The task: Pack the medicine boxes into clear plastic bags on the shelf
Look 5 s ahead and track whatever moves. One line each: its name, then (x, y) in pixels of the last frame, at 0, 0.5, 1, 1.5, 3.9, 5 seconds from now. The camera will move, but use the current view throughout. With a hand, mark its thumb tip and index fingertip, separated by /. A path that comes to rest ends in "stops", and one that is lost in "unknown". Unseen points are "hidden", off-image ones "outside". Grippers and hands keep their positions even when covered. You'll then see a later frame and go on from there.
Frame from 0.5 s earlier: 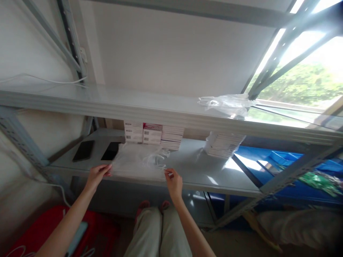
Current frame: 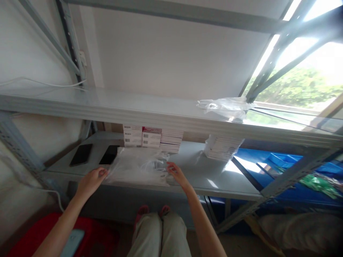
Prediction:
left hand: (110, 170)/(107, 171) (125, 150)/(124, 151) (119, 146)/(119, 145) (122, 148)/(121, 147) (137, 164)/(138, 155) (114, 157)/(117, 153)
right hand: (166, 171)/(165, 164) (161, 159)/(160, 159) (161, 150)/(160, 152) (156, 160)/(160, 153) (127, 162)/(130, 154) (148, 160)/(151, 154)

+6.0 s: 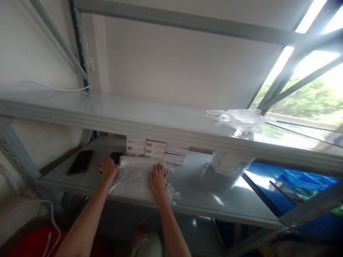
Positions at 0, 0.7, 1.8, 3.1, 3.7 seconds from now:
left hand: (119, 161)/(110, 156) (119, 163)/(107, 156) (112, 158)/(113, 153) (133, 173)/(133, 166) (134, 173)/(134, 165)

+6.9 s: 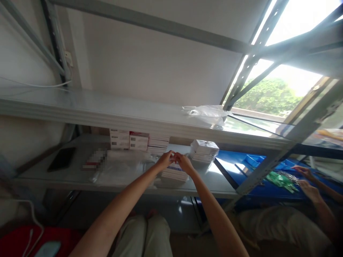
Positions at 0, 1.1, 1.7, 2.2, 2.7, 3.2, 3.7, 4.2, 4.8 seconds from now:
clear plastic bag with handles: (175, 170) (175, 165) (174, 168) (175, 167) (176, 170) (174, 178) (175, 180) (175, 182) (174, 183)
left hand: (175, 161)/(177, 155) (148, 144)/(149, 142) (166, 166)/(167, 167) (159, 176)/(159, 177) (168, 172)/(173, 169) (167, 174)/(170, 158) (168, 174)/(167, 159) (170, 177)/(169, 162) (168, 176)/(167, 162)
right hand: (177, 158)/(173, 159) (206, 165)/(204, 161) (179, 168)/(178, 167) (186, 172)/(185, 170) (176, 175)/(171, 168) (181, 169)/(181, 159) (188, 171)/(182, 164) (183, 179)/(185, 169) (185, 184)/(184, 172)

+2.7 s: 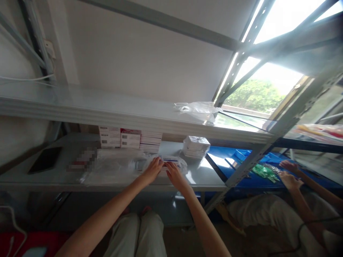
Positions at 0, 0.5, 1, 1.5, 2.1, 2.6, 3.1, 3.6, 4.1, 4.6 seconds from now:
stack of blue-and-white medicine boxes: (168, 168) (167, 165) (167, 165) (167, 166) (167, 166) (167, 167) (168, 168) (167, 164) (167, 165) (173, 156)
clear plastic bag with handles: (168, 167) (166, 175) (167, 177) (168, 179) (166, 179) (166, 181) (167, 181) (169, 176) (167, 177) (172, 171)
left hand: (160, 169)/(166, 166) (160, 171)/(162, 155) (160, 171)/(159, 156) (163, 174)/(162, 160) (161, 173)/(160, 160) (153, 175)/(156, 173) (155, 179)/(156, 179) (161, 169)/(156, 155) unknown
right hand: (168, 172)/(163, 165) (173, 166)/(174, 155) (180, 168)/(175, 161) (175, 176)/(178, 166) (177, 181)/(176, 168) (176, 180)/(176, 166) (176, 179)/(175, 167) (181, 168)/(180, 152) (175, 177)/(173, 158) (180, 167)/(180, 150)

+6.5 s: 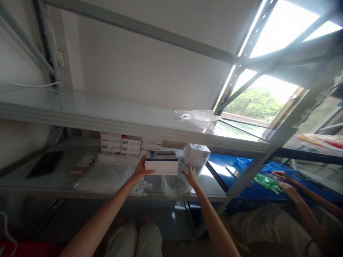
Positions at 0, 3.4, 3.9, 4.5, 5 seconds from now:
clear plastic bag with handles: (175, 185) hidden (178, 180) (169, 179) (163, 185)

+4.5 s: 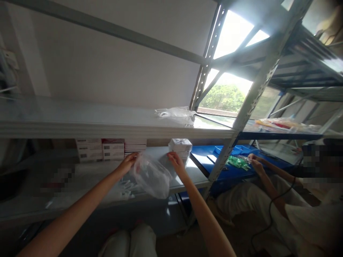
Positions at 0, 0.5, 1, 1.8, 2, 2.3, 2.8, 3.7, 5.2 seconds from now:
clear plastic bag with handles: (153, 176) (147, 183) (145, 179) (148, 179) (150, 181) (152, 179) (149, 176) stops
left hand: (140, 160)/(141, 156) (142, 163)/(143, 161) (126, 161)/(127, 160) (127, 157)/(129, 152) (130, 163)/(129, 162) (129, 164)/(126, 164) (136, 159)/(132, 161) (147, 169)/(147, 174) (157, 176)/(162, 169)
right hand: (171, 155)/(170, 155) (149, 163)/(147, 163) (161, 161)/(161, 162) (170, 158)/(171, 158) (166, 159)/(167, 159) (166, 163)/(166, 162) (167, 162)/(167, 162) (159, 178)/(157, 178) (168, 171)/(165, 164)

